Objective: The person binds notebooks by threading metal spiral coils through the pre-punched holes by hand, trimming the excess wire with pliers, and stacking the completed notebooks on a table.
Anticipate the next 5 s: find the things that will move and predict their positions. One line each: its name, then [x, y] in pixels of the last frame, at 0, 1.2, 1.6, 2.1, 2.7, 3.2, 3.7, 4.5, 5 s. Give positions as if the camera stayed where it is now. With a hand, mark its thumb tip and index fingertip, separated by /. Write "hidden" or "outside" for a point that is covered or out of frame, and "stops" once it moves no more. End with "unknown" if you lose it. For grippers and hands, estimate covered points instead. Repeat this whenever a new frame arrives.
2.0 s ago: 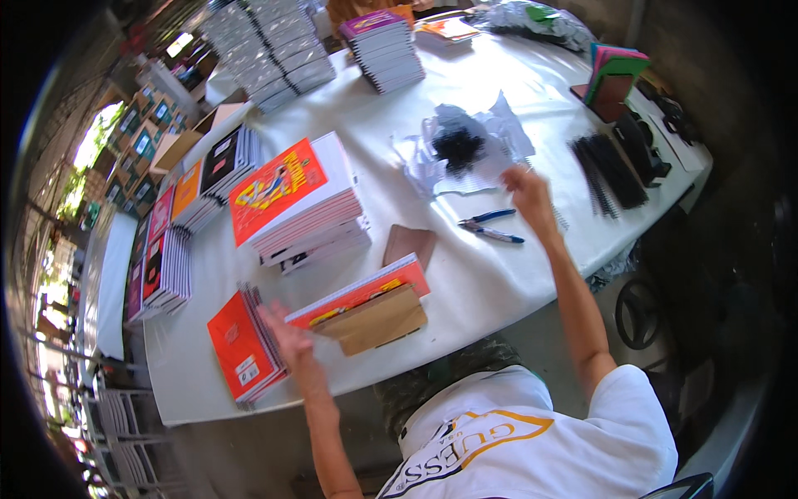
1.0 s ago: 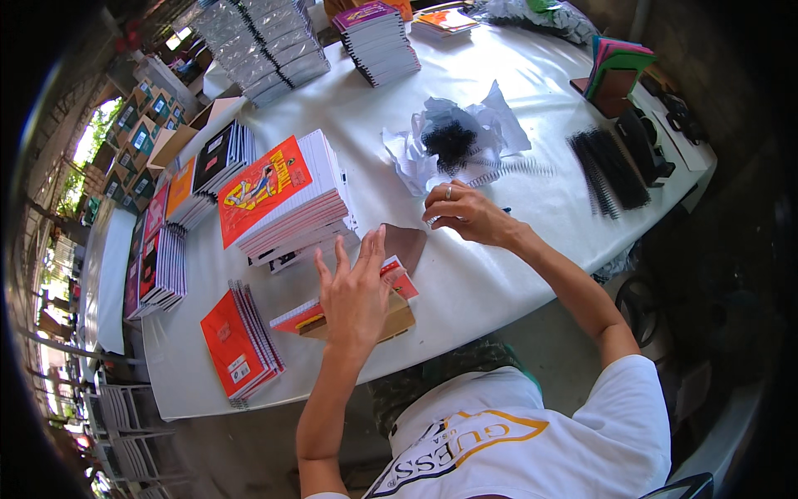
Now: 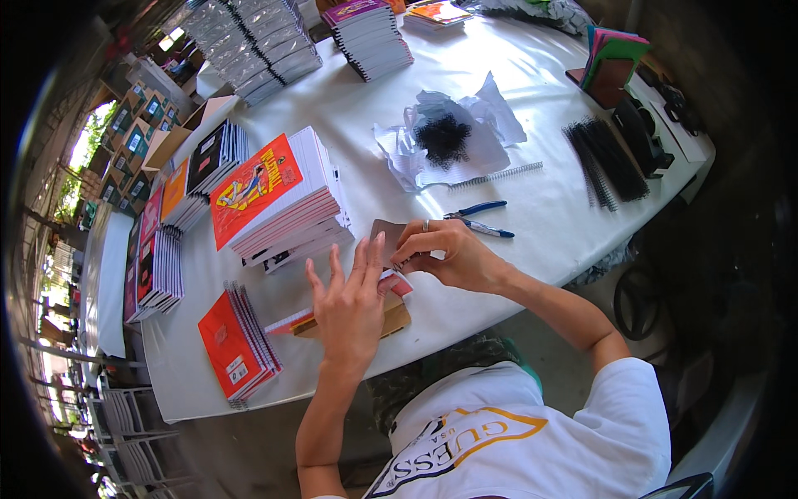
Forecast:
orange volleyball notebook: [339, 307] [336, 309] [335, 314] [339, 303] [343, 299] [344, 301] [344, 299] [348, 298] [356, 293]
metal spiral coil: hidden hidden [440, 257] [426, 254] [412, 253] [424, 258] [384, 268] [374, 278] [349, 282]
brown rectangular pad: [389, 237] [389, 237] [389, 237] [397, 244] [379, 253] [376, 260] [354, 262] [335, 281] [320, 279]
left hand: [385, 281]/[380, 236] [396, 280]/[384, 235] [406, 300]/[387, 253] [401, 288]/[347, 227] [389, 290]/[331, 230] [381, 294]/[324, 237] [362, 298]/[305, 246] [341, 305]/[282, 260] [305, 316]/[254, 293]
right hand: [407, 270]/[395, 261] [413, 269]/[400, 256] [413, 244]/[419, 247] [422, 246]/[385, 244] [394, 253]/[384, 251] [384, 261]/[372, 261] [365, 265]/[351, 264] [336, 284]/[328, 282] [317, 281]/[318, 280]

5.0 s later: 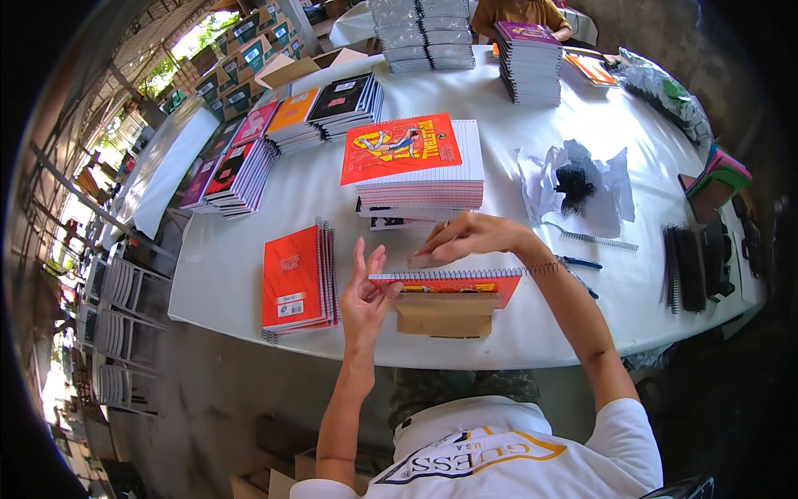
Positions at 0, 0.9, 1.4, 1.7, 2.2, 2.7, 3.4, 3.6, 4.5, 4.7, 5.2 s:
orange volleyball notebook: [445, 286] [447, 282] [451, 279] [453, 276] [449, 280] [266, 241] [290, 277] stops
orange volleyball notebook: [404, 147] [404, 147] [404, 147] [404, 147] [404, 147] [404, 147] [404, 147] [415, 143] [429, 139] [420, 121] [466, 271]
metal spiral coil: [461, 273] [451, 269] [490, 297] [493, 290] [491, 294] [270, 230] hidden hidden hidden hidden hidden
blue-handled pliers: [574, 271] [574, 271] [574, 271] [518, 355] [505, 358] [583, 267] stops
brown rectangular pad: [431, 258] [494, 242] [518, 246] stops
left hand: [404, 285]/[358, 240] [391, 272]/[395, 241] [475, 349]/[482, 299] [475, 329]/[484, 288] [456, 331]/[479, 291] [250, 277]/[232, 239] [267, 271]/[260, 253] [278, 273]/[267, 253] [378, 169]/[368, 144] [358, 148]/[323, 121] [405, 278]/[420, 242]
right hand: [438, 259]/[427, 258] [494, 254]/[486, 240] [572, 280]/[580, 260] [508, 372]/[512, 337] [511, 359]/[497, 355] [513, 258]/[528, 200] [336, 239]/[329, 224] [454, 136]/[486, 128] [464, 141]/[489, 127] [466, 116]/[475, 99] [504, 285]/[502, 269]

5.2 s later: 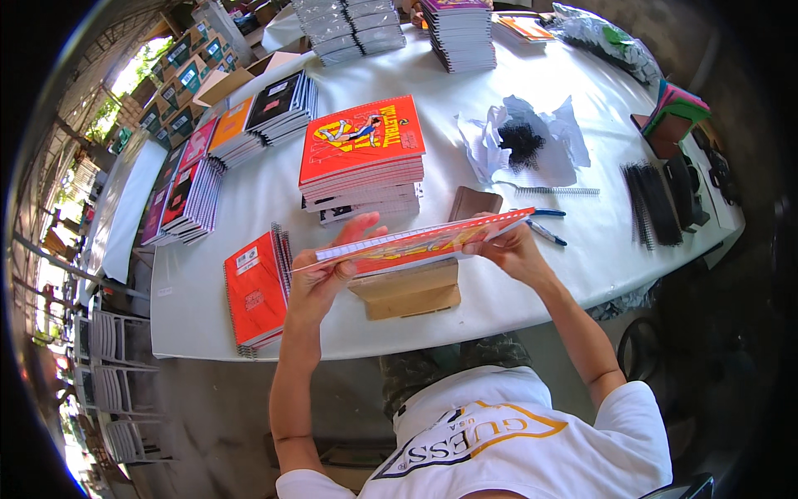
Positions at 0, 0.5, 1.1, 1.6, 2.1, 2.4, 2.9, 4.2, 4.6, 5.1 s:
orange volleyball notebook: [418, 245] [402, 257] [415, 253] [399, 265] stops
metal spiral coil: [556, 191] [556, 191] [554, 185] [502, 232] [486, 239] [473, 248] [525, 266] [494, 244] [473, 243] [458, 247]
brown rectangular pad: [475, 206] [475, 206] [475, 206] [475, 206] [475, 206] [475, 206] [470, 210] [448, 240] [430, 240] [414, 242]
left hand: [356, 264]/[365, 225] [368, 296]/[315, 242] [441, 267]/[394, 192] [456, 255]/[457, 211] [454, 259]/[457, 216] [462, 262]/[463, 217] [473, 279]/[468, 219] [433, 266]/[399, 197] [417, 268]/[383, 202] [402, 271]/[366, 208]
right hand: [464, 252]/[459, 236] [439, 295]/[440, 243] [518, 192]/[514, 188] [478, 245]/[471, 235] [480, 247]/[476, 227] [485, 259]/[479, 240] [475, 234]/[478, 210] [476, 227]/[456, 234] [462, 227]/[442, 237] [437, 226]/[421, 234]

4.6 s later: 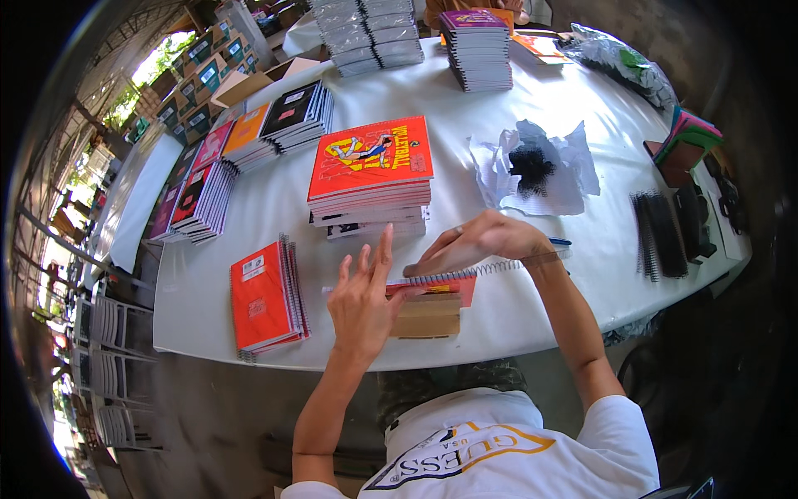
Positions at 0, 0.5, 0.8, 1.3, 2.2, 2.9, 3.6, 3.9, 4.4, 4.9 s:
orange volleyball notebook: [405, 291] [405, 290] [407, 287] [403, 290] [397, 274] [400, 272] [371, 270] [232, 267] [259, 292] [263, 293]
orange volleyball notebook: [370, 155] [370, 155] [370, 155] [370, 155] [370, 155] [370, 155] [370, 155] [370, 155] [380, 151] [414, 243]
metal spiral coil: [474, 271] [461, 273] [448, 272] [425, 275] [396, 256] [443, 272] [381, 266] [253, 257] [286, 284] hidden
blue-handled pliers: [559, 246] [559, 246] [559, 246] [559, 246] [559, 246] [473, 336] [503, 286] [532, 240] [539, 244] [552, 254]
brown rectangular pad: [434, 263] [417, 264] [409, 257] [397, 252] [441, 239] [439, 248] stops
left hand: [420, 290]/[389, 225] [404, 292]/[372, 229] [392, 295]/[360, 234] [367, 290]/[317, 238] [323, 259]/[327, 237] [442, 315]/[428, 276] [350, 303]/[333, 267] [256, 300]/[237, 270] [298, 326]/[273, 294] [348, 252]/[345, 208]
right hand: [464, 254]/[445, 261] [441, 251]/[425, 257] [420, 252]/[410, 258] [398, 260]/[396, 259] [461, 264]/[450, 234] [473, 355]/[466, 322] [500, 292]/[489, 281] [528, 244]/[529, 220] [415, 140]/[442, 147] [477, 236]/[483, 225]

